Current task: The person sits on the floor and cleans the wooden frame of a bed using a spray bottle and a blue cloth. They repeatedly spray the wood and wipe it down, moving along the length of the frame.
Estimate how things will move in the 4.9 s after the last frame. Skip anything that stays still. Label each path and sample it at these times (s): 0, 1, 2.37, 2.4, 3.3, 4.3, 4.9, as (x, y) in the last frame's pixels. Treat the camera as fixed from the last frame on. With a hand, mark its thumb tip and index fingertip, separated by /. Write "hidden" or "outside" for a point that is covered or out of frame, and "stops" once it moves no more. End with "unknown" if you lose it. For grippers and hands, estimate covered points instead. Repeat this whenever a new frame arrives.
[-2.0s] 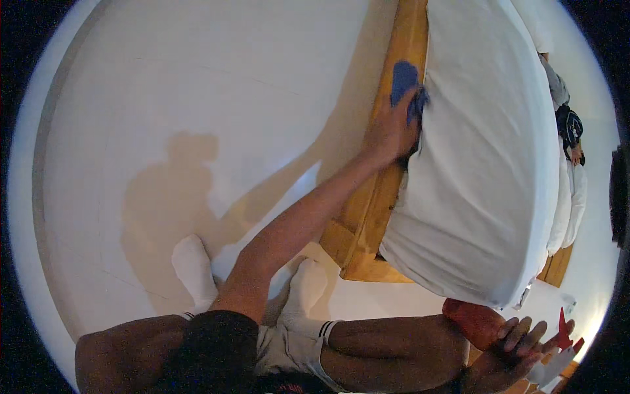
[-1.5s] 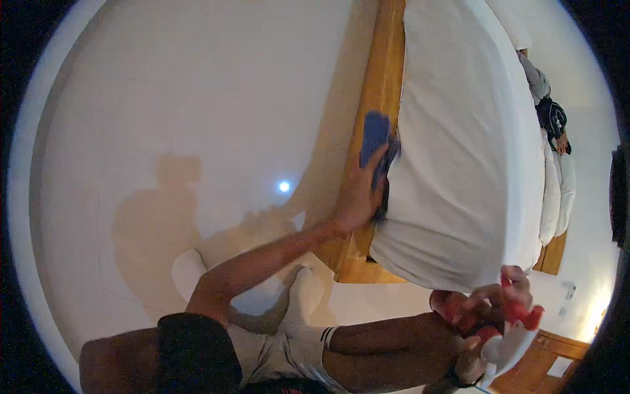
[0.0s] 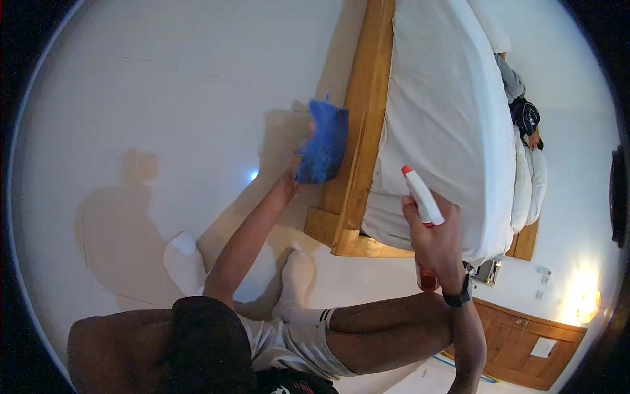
blue cloth: (324, 144) (328, 204) (333, 146) (332, 149) (348, 166) (354, 126) (356, 138)
red spray bottle with white nozzle: (425, 231) (438, 225) (476, 240) (476, 241) (473, 249) (467, 254) (437, 269)
left hand: (312, 131)/(331, 126) (329, 226)/(329, 200) (347, 152)/(341, 137) (344, 156)/(339, 142) (359, 166)/(363, 149) (362, 130)/(357, 117) (359, 138)/(357, 128)
right hand: (406, 198)/(411, 207) (426, 191)/(423, 182) (506, 207)/(499, 170) (507, 207)/(502, 171) (508, 217)/(490, 190) (505, 234)/(494, 217) (495, 259)/(483, 220)

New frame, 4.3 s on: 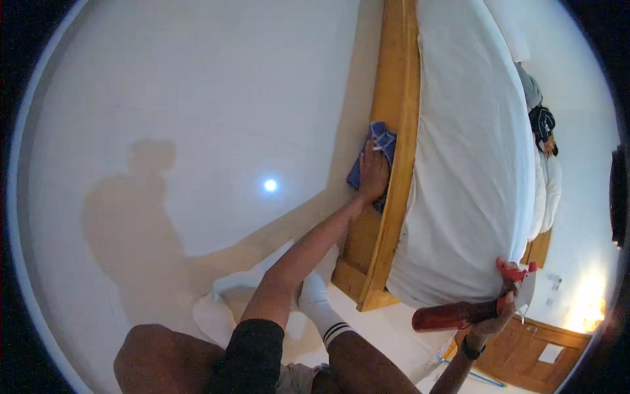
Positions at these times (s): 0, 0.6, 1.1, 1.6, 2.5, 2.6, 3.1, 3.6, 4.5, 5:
blue cloth: (375, 160) (378, 178) (364, 212) (377, 142) (364, 208) (374, 196) (370, 187) (380, 161) (371, 210) (379, 161)
red spray bottle with white nozzle: (477, 310) (447, 343) (422, 288) (413, 288) (404, 287) (405, 292) (396, 288) (402, 298) (401, 292) (395, 301)
left hand: (383, 165)/(378, 149) (382, 178)/(379, 165) (373, 212)/(370, 201) (388, 144)/(382, 133) (373, 215)/(366, 200) (379, 206)/(372, 189) (376, 190)/(372, 175) (395, 165)/(390, 146) (390, 218)/(390, 204) (396, 161)/(394, 149)
right hand: (513, 297)/(507, 275) (495, 339)/(494, 300) (430, 254)/(417, 265) (409, 254)/(410, 244) (403, 259)/(397, 254) (404, 263)/(397, 258) (393, 270)/(392, 257) (399, 285)/(400, 272) (397, 278)/(399, 263) (388, 293)/(396, 271)

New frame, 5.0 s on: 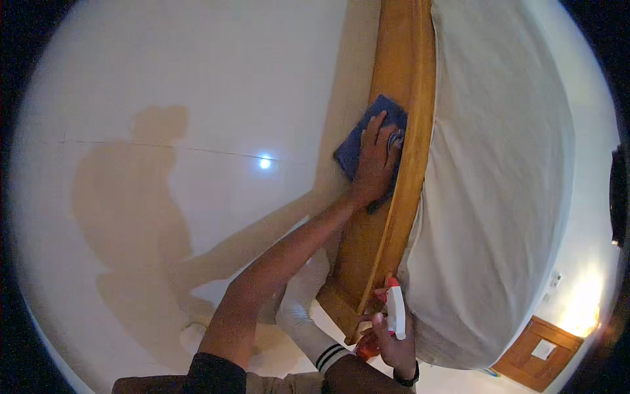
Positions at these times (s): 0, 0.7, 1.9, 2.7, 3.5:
blue cloth: (372, 144) (372, 161) (377, 158) (384, 146) (372, 201)
left hand: (395, 145)/(392, 129) (402, 161)/(390, 148) (397, 174)/(386, 142) (393, 172)/(381, 131) (392, 227)/(387, 187)

